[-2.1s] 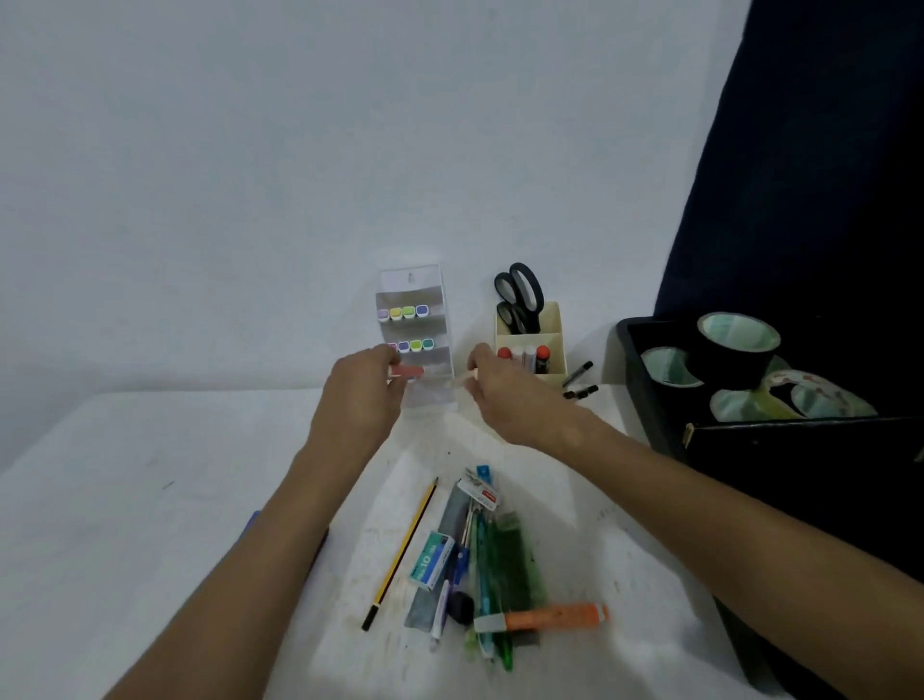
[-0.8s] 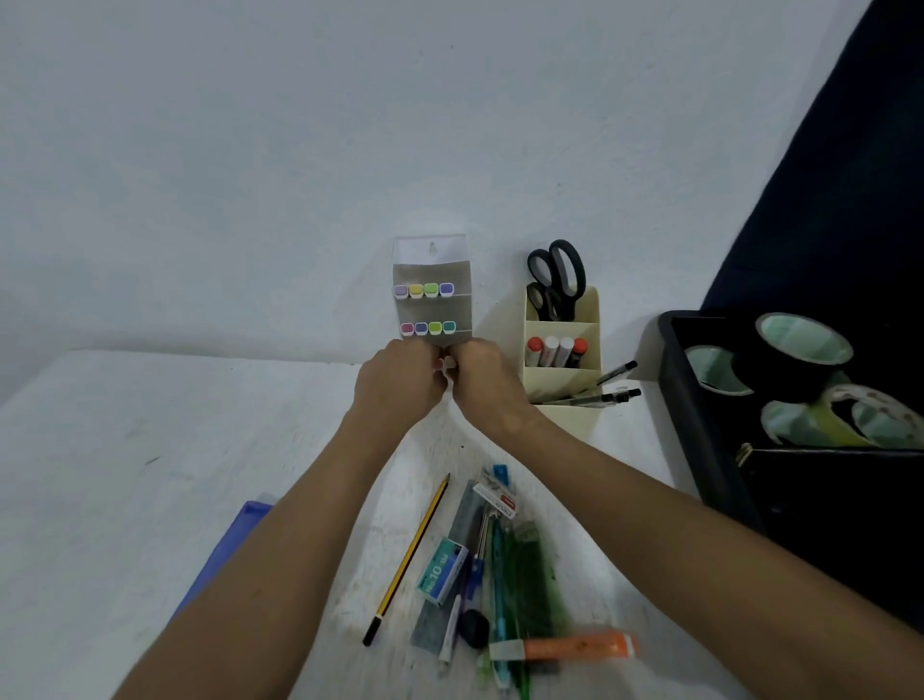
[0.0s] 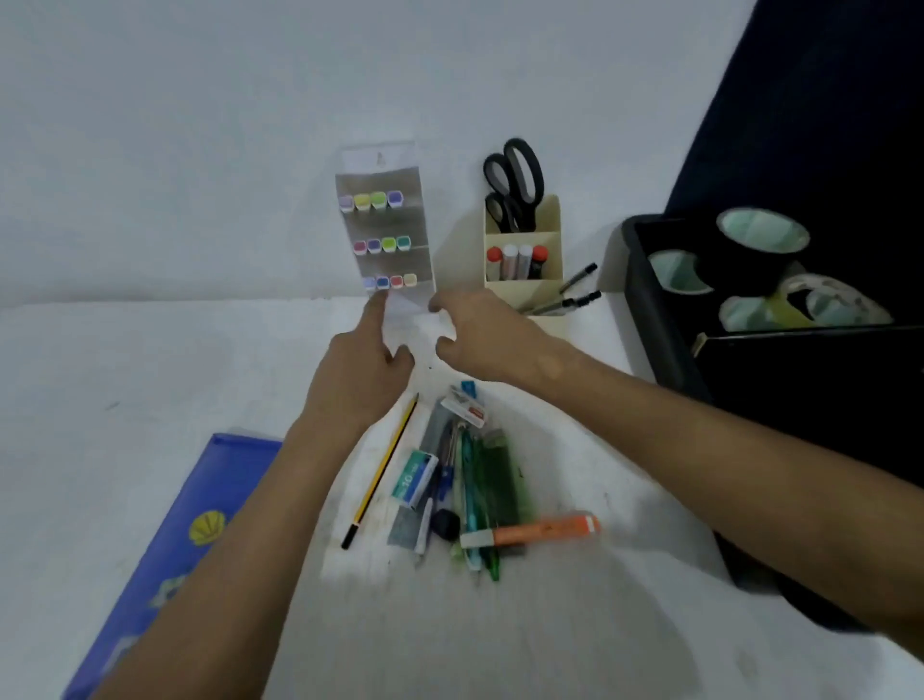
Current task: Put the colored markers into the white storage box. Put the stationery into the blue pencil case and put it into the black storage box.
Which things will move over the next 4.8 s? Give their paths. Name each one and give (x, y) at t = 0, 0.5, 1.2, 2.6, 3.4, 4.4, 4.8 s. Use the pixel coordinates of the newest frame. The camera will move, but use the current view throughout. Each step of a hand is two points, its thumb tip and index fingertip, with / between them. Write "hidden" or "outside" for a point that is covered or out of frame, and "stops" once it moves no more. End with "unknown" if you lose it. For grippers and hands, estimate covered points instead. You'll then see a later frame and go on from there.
orange marker: (531, 533) (519, 534) (458, 343) (427, 278) stops
blue pencil case: (180, 548) (180, 548) (180, 548) (180, 548) (180, 548) (250, 535) (464, 412)
left hand: (403, 344)/(382, 284) (392, 414)/(384, 389) (375, 370)/(365, 346) (376, 365)/(373, 353) (374, 367)/(376, 366) (228, 508)/(245, 525) (419, 378)/(431, 386)
right hand: (437, 338)/(427, 303) (565, 562)/(553, 517) (488, 340)/(484, 340) (423, 283)/(423, 275) (421, 293)/(415, 271) (272, 501)/(301, 474) (490, 363)/(484, 360)

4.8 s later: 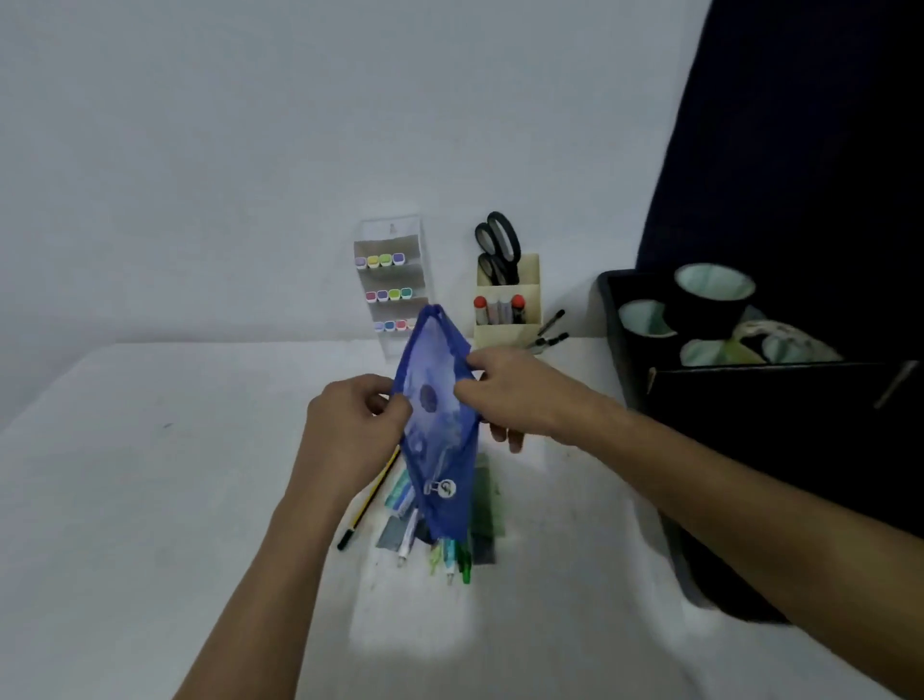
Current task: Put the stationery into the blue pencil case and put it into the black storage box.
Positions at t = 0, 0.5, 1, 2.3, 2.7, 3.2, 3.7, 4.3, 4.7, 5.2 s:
blue pencil case: (436, 421) (582, 461) (559, 457) (567, 456) (557, 449) (553, 449) (549, 450) (552, 460) (557, 463) (566, 459)
gray metal ruler: (391, 534) (391, 534) (415, 487) (555, 436) (565, 429) (555, 431) (551, 437) hidden hidden hidden
yellow and black pencil: (371, 497) (371, 497) (371, 497) (371, 497) (378, 490) (385, 483) (501, 448) (562, 434) (569, 440) (578, 437)
green transparent ruler: (488, 505) (488, 505) (488, 505) (488, 505) (488, 505) (488, 505) (488, 505) (488, 505) (488, 491) (548, 433)
left hand: (403, 394)/(412, 401) (445, 433)/(435, 437) (437, 450)/(420, 468) (524, 425)/(540, 424) (447, 431)/(448, 423) (393, 463)/(385, 469) (513, 433)/(512, 452) (470, 426)/(469, 414) (500, 489)/(463, 475) (539, 400)/(537, 394)
right hand: (458, 382)/(458, 383) (587, 412)/(588, 428) (567, 413)/(553, 411) (582, 406)/(574, 416) (580, 404)/(569, 407) (577, 403)/(561, 403) (579, 404)/(563, 411) (576, 412)/(563, 413) (577, 413)/(565, 419) (581, 407)/(579, 421)

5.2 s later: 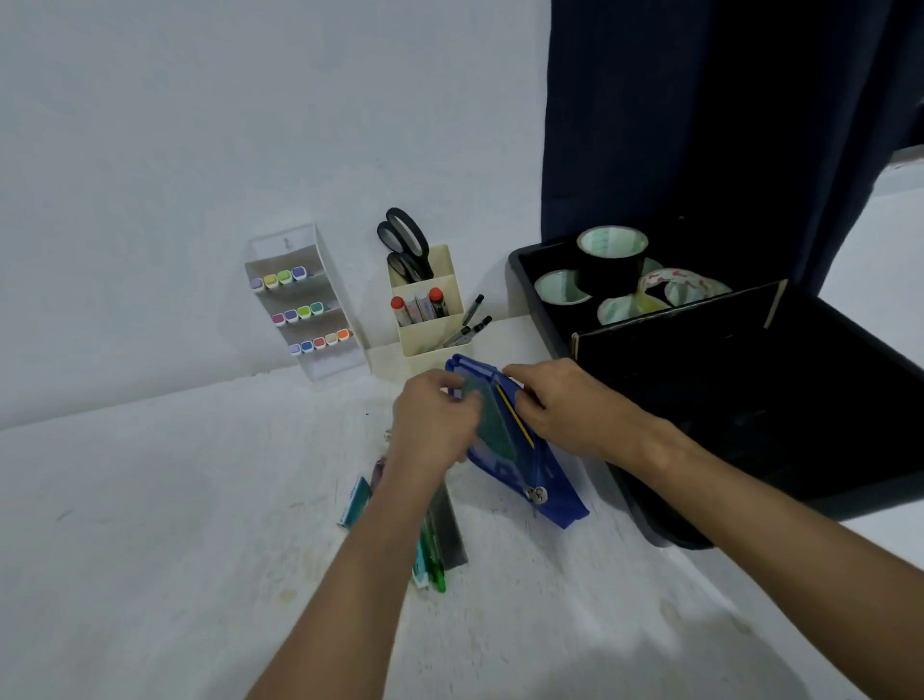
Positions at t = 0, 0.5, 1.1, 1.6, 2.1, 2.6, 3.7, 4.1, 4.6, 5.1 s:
green transparent ruler: (488, 419) (508, 439) (503, 438) (503, 437) (505, 436) (507, 435) (497, 438) stops
purple and white pen: (378, 471) (378, 471) (378, 471) (378, 471) (372, 523) (394, 470) (514, 421) (514, 420) hidden hidden
pale green pen: (399, 528) (399, 528) (399, 528) (399, 528) (399, 528) (399, 528) (402, 528) (410, 491) (504, 429) (506, 437)
left hand: (474, 388)/(470, 383) (480, 430)/(482, 452) (359, 493)/(373, 488) (343, 490)/(331, 494) (377, 508)/(372, 536) (396, 473)/(394, 506) (407, 499)/(396, 542) (405, 474)/(397, 505) (492, 418)/(501, 433) (400, 490)/(397, 512)
right hand: (516, 386)/(516, 400) (516, 390)/(512, 400) (513, 385)/(501, 389) (508, 387)/(496, 383) (510, 385)/(498, 386) (515, 386)/(507, 395) stops

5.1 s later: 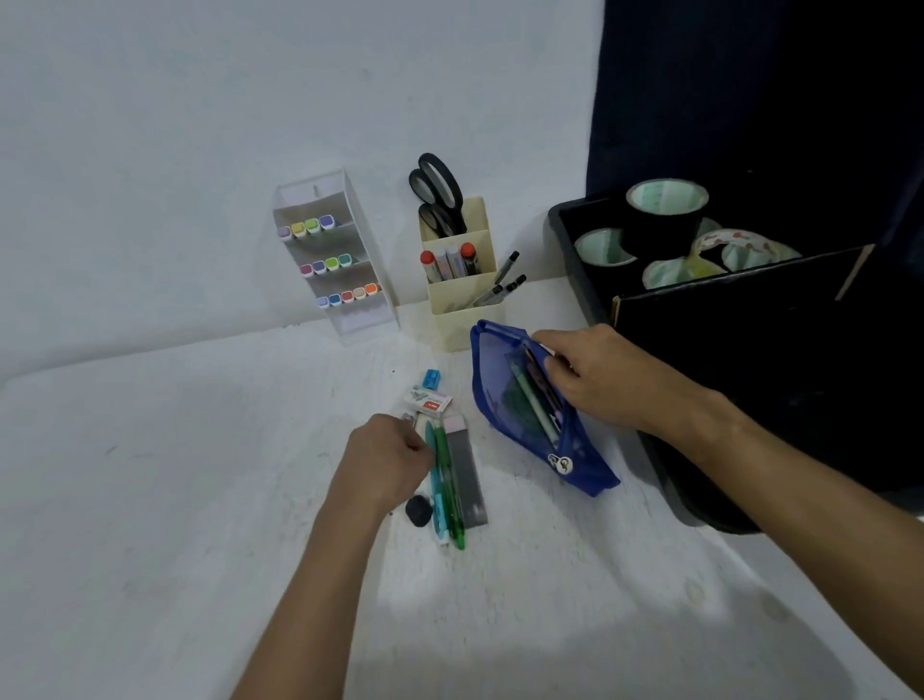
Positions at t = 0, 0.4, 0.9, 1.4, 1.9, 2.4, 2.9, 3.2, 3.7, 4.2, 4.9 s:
turquoise pen: (436, 483) (438, 480) (442, 414) (548, 386) (548, 386) (538, 393) (544, 391) (554, 390) hidden hidden (552, 400)
dark green pen: (450, 486) (450, 486) (450, 486) (450, 486) (450, 486) (450, 486) (448, 477) (520, 380) (544, 378) (541, 375) (545, 365)
left hand: (423, 448)/(419, 470) (438, 459)/(430, 461) (436, 391)/(424, 387) (534, 369)/(534, 383) (496, 389)/(501, 371) (436, 436)/(435, 432) (448, 446)/(439, 453) (495, 374)/(501, 387) (521, 370)/(520, 381) (529, 377)/(524, 381) (483, 453)/(447, 461)
right hand: (545, 350)/(538, 363) (544, 352)/(537, 362) (546, 350)/(539, 361) (547, 346)/(547, 362) (547, 346)/(545, 360) (536, 360)/(528, 350) (551, 349)/(542, 353) (551, 344)/(534, 328) (552, 340)/(534, 320) (549, 340)/(530, 318) (546, 348)/(537, 349)

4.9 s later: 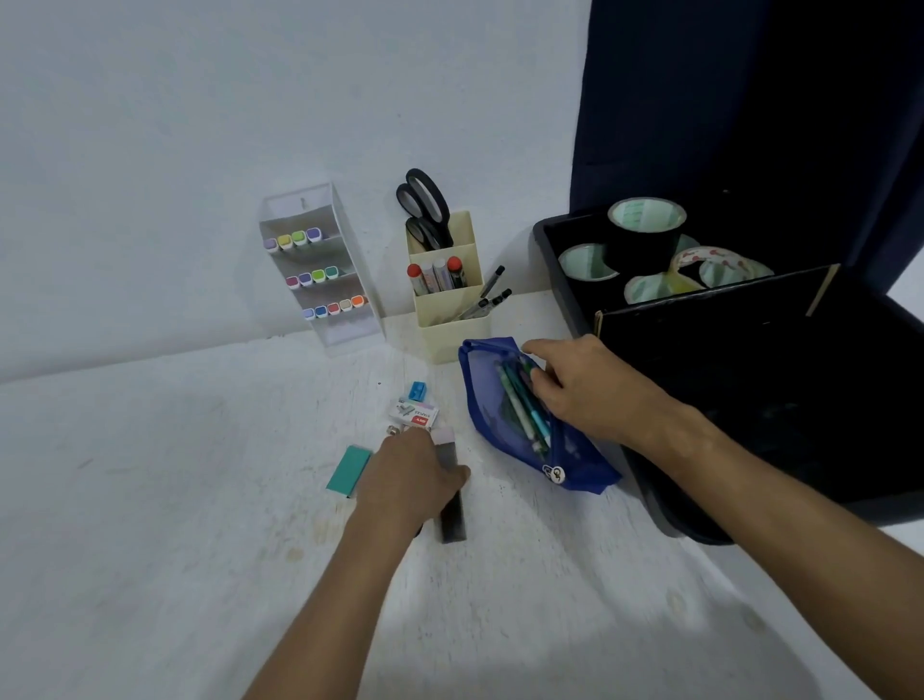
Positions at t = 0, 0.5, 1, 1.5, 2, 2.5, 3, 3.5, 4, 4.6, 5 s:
slim gray case with pink cap: (449, 488) (513, 390) (524, 377) (520, 380) (522, 394) (531, 393) (528, 383) (512, 402) (520, 396) (519, 367) (499, 387)
blue and silver drawing compass: (392, 464) (392, 464) (392, 464) (392, 464) (389, 467) (490, 411) (533, 424) (521, 432) hidden hidden hidden
black eraser: (409, 521) (409, 521) (409, 521) (409, 521) (409, 521) (409, 521) (409, 521) (409, 521) (422, 488) hidden hidden
left hand: (469, 466)/(432, 474) (505, 372)/(512, 382) (517, 385)/(508, 375) (400, 419)/(385, 421) (395, 458)/(382, 459) (501, 406)/(491, 420) (483, 407)/(494, 419) (430, 492)/(417, 478) (444, 492)/(431, 478) (502, 358)/(501, 358) (394, 411)/(390, 391)
right hand: (531, 361)/(522, 362) (537, 346)/(528, 334) (535, 355)/(528, 364) (528, 356)/(524, 361) (531, 357)/(522, 355) (532, 354)/(523, 357) (533, 358)/(526, 362) (520, 366)/(516, 364) (528, 359)/(518, 358) (534, 352)/(525, 359) (519, 366)/(513, 363)

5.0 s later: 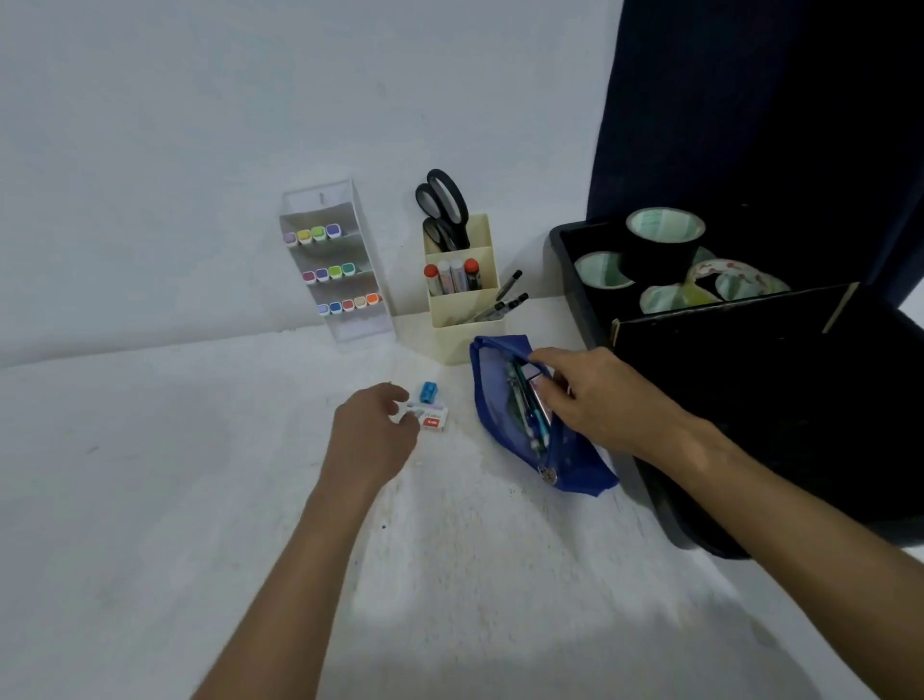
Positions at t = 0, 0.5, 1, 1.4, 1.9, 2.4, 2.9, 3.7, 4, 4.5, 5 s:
blue pencil case: (533, 416) (533, 420) (537, 416) (546, 416) (539, 413) (504, 422) (529, 374) (542, 362) (542, 367) (539, 348) (555, 314)
slim gray case with pink cap: (537, 391) (538, 396) (542, 395) (545, 397) (546, 395) (515, 412) hidden hidden hidden hidden hidden
blue pencil sharpener: (429, 393) (429, 392) (483, 385) hidden hidden hidden hidden hidden hidden hidden hidden
left hand: (407, 410)/(403, 390) (430, 390)/(411, 379) (488, 383)/(473, 376) (521, 424)/(536, 415) (492, 393)/(489, 410) (459, 389)/(433, 360) (479, 339)/(466, 317) (556, 299)/(555, 310) (550, 297)/(567, 290) (468, 311)/(471, 315) (442, 291)/(452, 305)
right hand: (536, 371)/(529, 367) (534, 374)/(523, 367) (541, 369)/(533, 366) (547, 366)/(538, 370) (549, 364)/(538, 366) (510, 467)/(504, 363) (552, 366)/(561, 271) (553, 339)/(561, 306) (548, 345)/(551, 322) (584, 302)/(586, 297) (677, 251)/(670, 252)

